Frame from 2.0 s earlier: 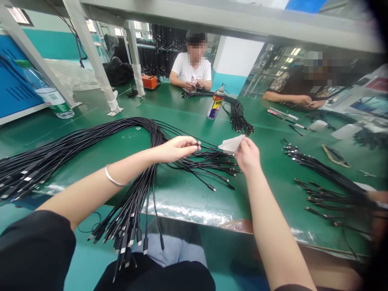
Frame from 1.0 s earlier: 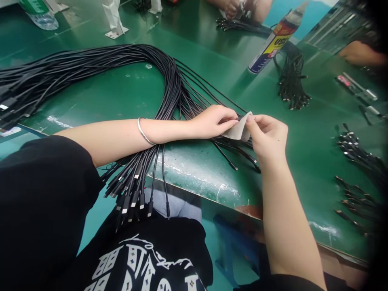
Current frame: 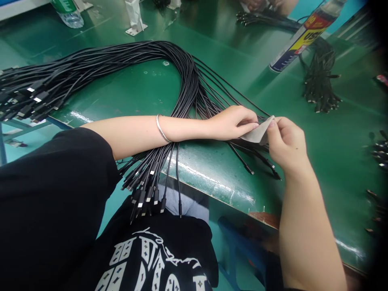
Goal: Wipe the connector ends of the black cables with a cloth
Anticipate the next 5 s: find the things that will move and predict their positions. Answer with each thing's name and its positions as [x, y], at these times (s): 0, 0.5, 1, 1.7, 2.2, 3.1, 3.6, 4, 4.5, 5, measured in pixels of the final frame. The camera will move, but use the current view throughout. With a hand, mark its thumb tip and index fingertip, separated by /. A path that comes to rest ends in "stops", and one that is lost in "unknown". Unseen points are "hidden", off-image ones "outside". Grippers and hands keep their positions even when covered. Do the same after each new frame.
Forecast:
white wiping cloth: [259, 133] [259, 131] [256, 133] [264, 132] [265, 132] [258, 131] [262, 127] [265, 123] [281, 116] [345, 126]
black USB cable: [255, 123] [256, 122] [257, 123] [263, 118] [261, 118] [253, 121] [258, 117] [262, 116] [263, 120] [253, 131]
left hand: [257, 127]/[253, 134] [259, 125]/[252, 133] [272, 119]/[248, 134] [274, 127]/[258, 128] [261, 127]/[264, 125] [251, 124]/[253, 123] [258, 121]/[255, 122] [259, 119]/[253, 122] [261, 120]/[252, 125] [248, 129]/[251, 128]
right hand: [268, 122]/[263, 131] [267, 121]/[265, 124] [272, 123]/[267, 127] [276, 124]/[271, 123] [279, 120]/[271, 126] [273, 120]/[269, 123] [277, 118]/[271, 119] [279, 118]/[272, 121] [312, 112]/[298, 113] [369, 131]/[359, 125]

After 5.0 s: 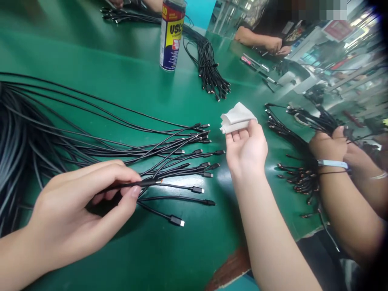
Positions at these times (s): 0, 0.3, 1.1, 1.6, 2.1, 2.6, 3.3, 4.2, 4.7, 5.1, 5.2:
white wiping cloth: [237, 118] [233, 123] [225, 170] [224, 176] [229, 170] [230, 169] [230, 160] outside outside outside outside
black USB cable: [217, 153] [217, 153] [199, 151] [199, 163] [210, 161] [215, 156] [209, 167] hidden hidden hidden hidden
black USB cable: [176, 221] [176, 221] [176, 221] [176, 221] [176, 221] [176, 221] [176, 221] [146, 224] [128, 206] [131, 207] [133, 204]
left hand: [134, 187]/[138, 184] [131, 188]/[136, 184] [134, 188]/[143, 187] [131, 191]/[139, 186] [134, 189]/[138, 186] [135, 192]/[141, 189] [138, 184]/[144, 169] [68, 235]/[55, 222] [41, 218]/[7, 229] [40, 229]/outside [34, 238]/outside
right hand: [253, 119]/[245, 114] [249, 120]/[243, 117] [202, 149]/[202, 152] [205, 164]/[204, 166] [213, 162]/[212, 157] [219, 154]/[214, 148] [218, 138]/[215, 133] outside outside/[89, 283] outside/[95, 277] outside/[96, 278]

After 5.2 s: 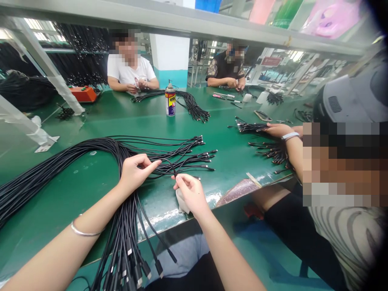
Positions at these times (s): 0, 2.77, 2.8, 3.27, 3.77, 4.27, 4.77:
white wiping cloth: [182, 200] hidden hidden [198, 188] stops
black USB cable: [175, 173] hidden hidden hidden [168, 170] [169, 170] [174, 177]
right hand: [176, 176]/[174, 182] [139, 105]/[135, 105] [141, 107]/[137, 106] [195, 118]/[193, 115] [249, 122]/[252, 121] [242, 139]/[236, 134] [230, 134]/[231, 135]

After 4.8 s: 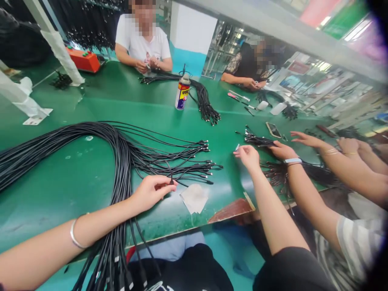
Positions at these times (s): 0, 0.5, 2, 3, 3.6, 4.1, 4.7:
black USB cable: [172, 182] [167, 189] [166, 183] stops
silver nail clipper: [237, 148] [203, 163] [175, 182] stops
left hand: [177, 187]/[174, 192] [170, 194]/[171, 197] [165, 187]/[169, 184] [166, 188]/[169, 187] [166, 188]/[168, 188] [166, 187]/[168, 190] [167, 188]/[167, 191]
right hand: [239, 147]/[239, 149] [200, 155]/[202, 152] [170, 191]/[172, 179] [169, 191]/[172, 180] stops

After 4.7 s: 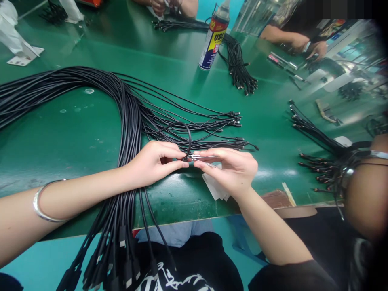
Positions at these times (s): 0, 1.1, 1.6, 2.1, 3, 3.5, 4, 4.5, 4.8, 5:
silver nail clipper: [202, 159] [214, 148] [208, 154] [201, 166] [198, 167] [199, 167] [201, 168] [205, 162] stops
left hand: [190, 165]/[188, 169] [188, 153]/[194, 161] [187, 164]/[187, 162] [181, 164]/[186, 163] [182, 164]/[187, 163] [182, 164]/[189, 163] [182, 162]/[186, 160] [186, 161]/[182, 159] stops
right hand: [196, 166]/[198, 156] [203, 159]/[210, 142] [200, 164]/[205, 147] [195, 171]/[199, 159] [193, 174]/[193, 167] [193, 174]/[193, 166] [194, 176]/[196, 164] [195, 170]/[203, 153] stops

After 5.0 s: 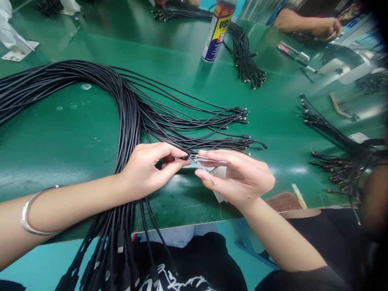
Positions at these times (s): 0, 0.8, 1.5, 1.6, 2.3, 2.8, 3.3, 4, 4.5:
black USB cable: [186, 158] [186, 157] [185, 157] [185, 157] [188, 159] [190, 164] stops
silver nail clipper: [207, 163] [208, 162] [209, 162] [209, 162] [221, 151] [217, 161] [214, 170] stops
left hand: [186, 162]/[184, 161] [186, 162]/[187, 160] [187, 163]/[184, 163] [188, 163]/[184, 163] [198, 168]/[183, 166] [196, 171]/[191, 175] [198, 174]/[191, 177] stops
right hand: [195, 174]/[206, 154] [198, 169]/[202, 156] [199, 168]/[201, 157] [199, 168]/[202, 157] [208, 161]/[215, 146] [205, 171]/[215, 153] [199, 177]/[210, 163] [201, 176]/[206, 165] [203, 175]/[206, 165]

